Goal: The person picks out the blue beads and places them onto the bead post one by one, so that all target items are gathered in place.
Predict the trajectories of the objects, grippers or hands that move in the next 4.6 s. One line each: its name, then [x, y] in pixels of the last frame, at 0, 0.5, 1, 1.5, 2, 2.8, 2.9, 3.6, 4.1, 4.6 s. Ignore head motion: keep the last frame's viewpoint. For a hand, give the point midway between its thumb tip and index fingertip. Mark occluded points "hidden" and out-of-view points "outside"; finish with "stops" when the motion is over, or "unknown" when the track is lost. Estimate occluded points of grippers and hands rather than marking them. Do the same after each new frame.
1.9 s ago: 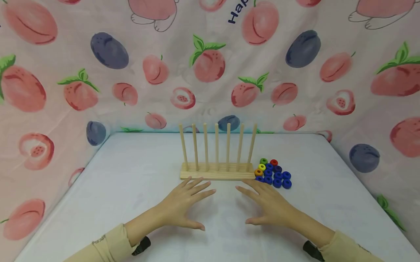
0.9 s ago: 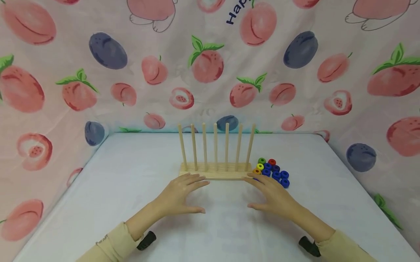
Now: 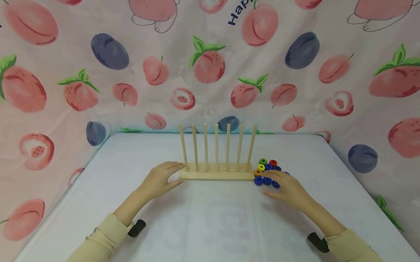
right hand: [262, 184] [272, 183] [280, 182] [285, 183] stops

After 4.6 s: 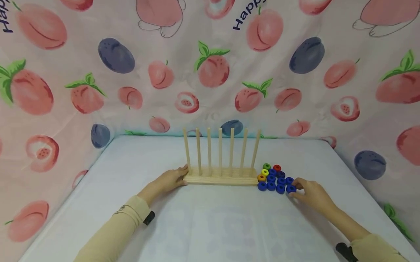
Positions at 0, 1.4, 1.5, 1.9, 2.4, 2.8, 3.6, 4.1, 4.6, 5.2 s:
blue ring bead: [291, 189] [260, 183] [258, 182] [249, 177] [239, 172] [233, 171] [220, 167] [213, 161] [209, 153] [204, 134]
right hand: [292, 191] [259, 183] [257, 183] [249, 178] [239, 173] [233, 172] [221, 167] [214, 162] [209, 154] [204, 135]

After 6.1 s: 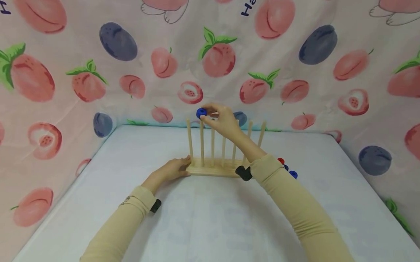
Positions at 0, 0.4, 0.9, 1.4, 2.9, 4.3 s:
blue ring bead: [201, 114] [202, 116] [204, 164] stops
right hand: [201, 114] [201, 118] [201, 118] [202, 118] [202, 116] [207, 130]

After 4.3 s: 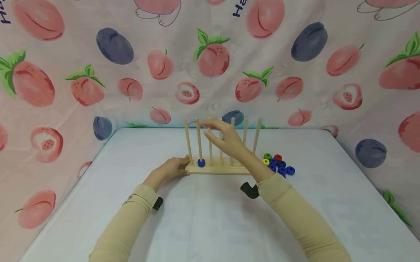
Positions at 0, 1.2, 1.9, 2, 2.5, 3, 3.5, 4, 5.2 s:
right hand: [204, 129] [249, 147] [276, 155] [279, 156] [285, 159] [289, 164] [292, 166] [291, 168] [289, 170]

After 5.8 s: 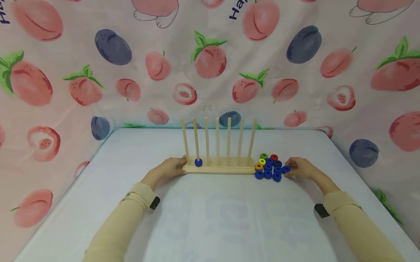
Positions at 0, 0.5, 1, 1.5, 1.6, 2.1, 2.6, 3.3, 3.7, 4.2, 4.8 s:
blue ring bead: [286, 170] [286, 167] [285, 166] [281, 163] [279, 164] [270, 166] [258, 165] [248, 165] [243, 164] [236, 162] [223, 160]
right hand: [285, 171] [286, 169] [284, 168] [281, 165] [279, 166] [270, 167] [259, 166] [248, 167] [244, 165] [236, 163] [223, 161]

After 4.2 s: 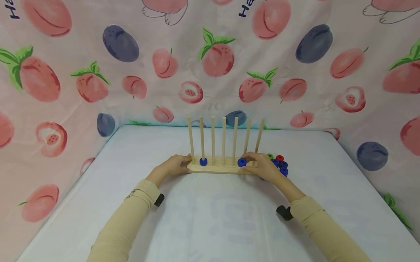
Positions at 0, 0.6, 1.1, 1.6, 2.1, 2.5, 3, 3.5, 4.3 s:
blue ring bead: [242, 162] [229, 160] [219, 157] [214, 147] [210, 142] [207, 138] [204, 132] [205, 123] [203, 118]
right hand: [242, 163] [229, 161] [219, 157] [215, 148] [210, 143] [207, 139] [205, 133] [205, 124] [204, 119]

